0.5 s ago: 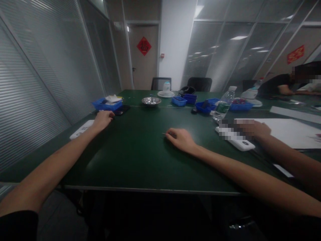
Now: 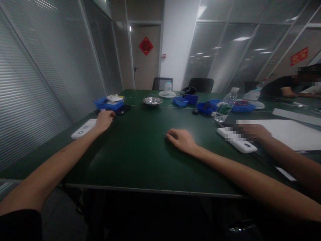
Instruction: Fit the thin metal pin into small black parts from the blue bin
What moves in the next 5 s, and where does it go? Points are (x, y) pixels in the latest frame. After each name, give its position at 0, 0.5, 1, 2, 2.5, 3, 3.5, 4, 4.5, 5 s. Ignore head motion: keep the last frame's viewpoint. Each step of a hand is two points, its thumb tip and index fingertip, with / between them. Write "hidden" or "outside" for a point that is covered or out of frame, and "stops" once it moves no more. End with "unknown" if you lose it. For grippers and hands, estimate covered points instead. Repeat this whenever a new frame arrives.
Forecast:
thin metal pin: (166, 135) (165, 134) (165, 135) (160, 140) (160, 139) (159, 139) (166, 133) stops
small black part: hidden hidden (113, 116) (156, 140) (156, 140) (157, 141) (157, 139) (149, 130) (134, 122) (123, 119)
left hand: (113, 118)/(117, 117) (114, 118)/(117, 117) (114, 118)/(115, 115) (152, 140)/(157, 138) (153, 141)/(157, 139) (155, 143)/(159, 138) (154, 139)/(156, 137) (146, 131)/(150, 128) (135, 123)/(134, 121) (123, 119)/(122, 118)
right hand: (168, 136)/(167, 136) (168, 136)/(167, 136) (168, 136)/(167, 137) (165, 143)/(162, 140) (164, 143)/(161, 140) (163, 142)/(159, 139) (168, 135)/(168, 134) stops

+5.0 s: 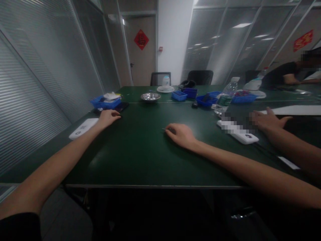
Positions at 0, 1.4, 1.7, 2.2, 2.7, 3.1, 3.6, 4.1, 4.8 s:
thin metal pin: (164, 129) (159, 134) (159, 136) (158, 136) (158, 136) (157, 136) (157, 132) (159, 133) (158, 135)
small black part: hidden (154, 137) (154, 136) (155, 137) (157, 138) (157, 138) (156, 136) (140, 122) hidden
left hand: (121, 117)/(120, 116) (150, 137)/(153, 132) (152, 138)/(154, 135) (153, 138)/(155, 137) (155, 140)/(156, 137) (155, 139)/(157, 137) (154, 139)/(159, 133) (138, 123)/(139, 122) (112, 117)/(111, 117)
right hand: (167, 131)/(167, 130) (164, 138)/(161, 134) (165, 139)/(162, 137) (165, 140)/(161, 137) (164, 141)/(159, 137) (162, 140)/(158, 137) (163, 137)/(160, 134) stops

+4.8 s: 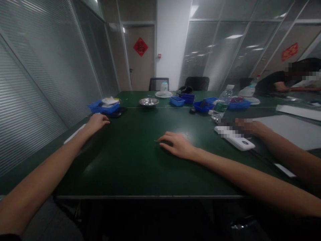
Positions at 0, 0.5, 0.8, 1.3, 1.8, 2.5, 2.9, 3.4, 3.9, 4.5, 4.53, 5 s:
thin metal pin: (156, 141) (156, 141) (156, 141) (157, 141) (157, 143) (159, 137) (163, 132) (163, 131) (163, 131) (163, 132) (163, 132) (157, 139)
small black part: hidden hidden (151, 138) (154, 141) (155, 144) (156, 145) (159, 142) (156, 139) (120, 125) hidden hidden hidden
small black part: hidden hidden hidden hidden hidden hidden hidden hidden hidden (121, 125) (122, 125) (153, 142)
left hand: (110, 122)/(109, 122) (117, 123)/(117, 121) (147, 138)/(150, 136) (152, 142)/(155, 140) (153, 144)/(156, 142) (154, 146)/(158, 132) (157, 144)/(160, 142) (153, 141)/(158, 138) (121, 126)/(122, 125) (120, 126)/(121, 123) (120, 127)/(121, 124) (150, 144)/(153, 140)
right hand: (162, 145)/(159, 141) (162, 145)/(159, 141) (162, 145)/(158, 142) (163, 145)/(160, 143) (161, 146)/(158, 144) (163, 139)/(162, 139) (167, 133)/(166, 134) (166, 133)/(165, 133) (166, 133)/(165, 134) (166, 134)/(165, 135) (166, 134)/(165, 135) (163, 141)/(160, 139)

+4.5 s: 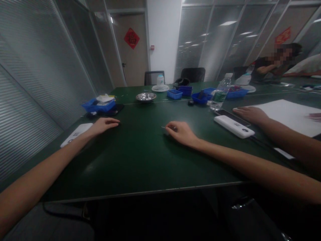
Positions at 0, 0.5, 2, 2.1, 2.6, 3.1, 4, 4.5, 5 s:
thin metal pin: (164, 127) (158, 134) (164, 131) (163, 130) (163, 132) (162, 130) (159, 137) stops
small black part: (120, 123) (154, 138) (157, 136) (156, 136) (128, 119) hidden hidden hidden hidden
left hand: (118, 125)/(120, 122) (151, 140)/(154, 136) (155, 138)/(157, 134) (154, 138)/(157, 136) (128, 121)/(129, 120) (113, 116)/(112, 118) (151, 136)/(154, 134) stops
right hand: (167, 129)/(166, 130) (164, 137)/(162, 134) (167, 132)/(166, 131) (166, 132)/(165, 131) (166, 133)/(165, 132) (167, 133)/(165, 132) (165, 140)/(161, 138) stops

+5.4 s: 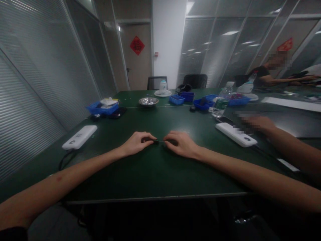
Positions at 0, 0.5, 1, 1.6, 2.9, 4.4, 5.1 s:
thin metal pin: (161, 141) (160, 142) (164, 133) (165, 133) (164, 134) (163, 136) (159, 141)
small black part: (155, 142) (157, 143) (156, 143) (153, 137) (125, 124) hidden hidden
small black part: hidden hidden hidden hidden hidden (126, 123) (156, 142)
left hand: (153, 142)/(157, 140) (154, 144)/(158, 141) (155, 144)/(159, 134) (150, 138)/(154, 135) (125, 124)/(123, 124) (126, 125)/(127, 123) (153, 143)/(157, 140)
right hand: (167, 144)/(164, 142) (165, 145)/(161, 143) (168, 136)/(166, 136) (169, 135)/(167, 135) (168, 136)/(166, 136) (167, 139)/(165, 138) (166, 144)/(162, 141)

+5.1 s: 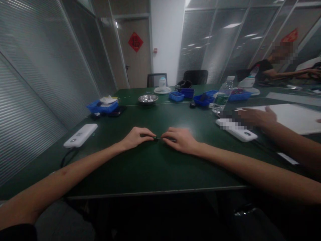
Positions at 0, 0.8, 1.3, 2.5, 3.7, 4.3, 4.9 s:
thin metal pin: (159, 138) (158, 137) (162, 132) (162, 133) (160, 135) (159, 137) (159, 137)
small black part: (155, 139) (157, 139) (157, 139) (115, 118) hidden hidden hidden
small black part: hidden hidden hidden hidden hidden (132, 123) (156, 139)
left hand: (153, 139)/(157, 137) (154, 141)/(159, 136) (154, 139)/(158, 132) (113, 119)/(115, 117) (112, 119)/(113, 117) (130, 124)/(131, 122) (153, 140)/(156, 137)
right hand: (166, 141)/(162, 138) (164, 140)/(159, 137) (166, 133)/(165, 132) (166, 134)/(164, 133) (164, 137)/(162, 135) (164, 139)/(162, 136) (164, 142)/(160, 138)

